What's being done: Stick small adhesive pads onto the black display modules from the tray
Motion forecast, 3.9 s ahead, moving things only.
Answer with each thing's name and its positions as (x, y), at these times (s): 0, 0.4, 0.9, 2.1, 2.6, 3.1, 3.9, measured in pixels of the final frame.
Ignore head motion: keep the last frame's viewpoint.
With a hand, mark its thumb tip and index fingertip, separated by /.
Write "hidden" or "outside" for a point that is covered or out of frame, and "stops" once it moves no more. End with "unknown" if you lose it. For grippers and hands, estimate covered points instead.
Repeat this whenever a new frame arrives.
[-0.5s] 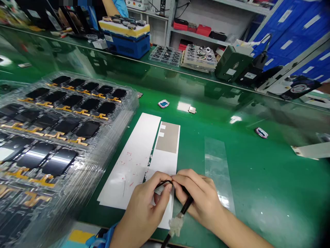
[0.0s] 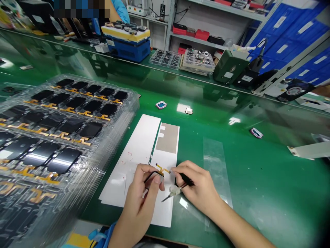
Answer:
black display module with orange flex cable: (154, 176) (154, 177) (156, 179) (163, 187) (163, 187) (164, 187) (193, 211)
black tweezers with tape wrap: (181, 187) (183, 188) (183, 190) (194, 182) (195, 184) (195, 183) (236, 203)
left hand: (156, 174)/(158, 179) (157, 174)/(157, 177) (157, 177)/(158, 177) (166, 183)/(169, 185) (164, 181)/(169, 185) (169, 183)/(170, 183) (186, 225)/(199, 216)
right hand: (179, 174)/(170, 172) (184, 183)/(166, 172) (178, 177)/(173, 181) (170, 182)/(173, 188) (170, 182)/(172, 189) (171, 182)/(173, 190) (208, 197)/(209, 195)

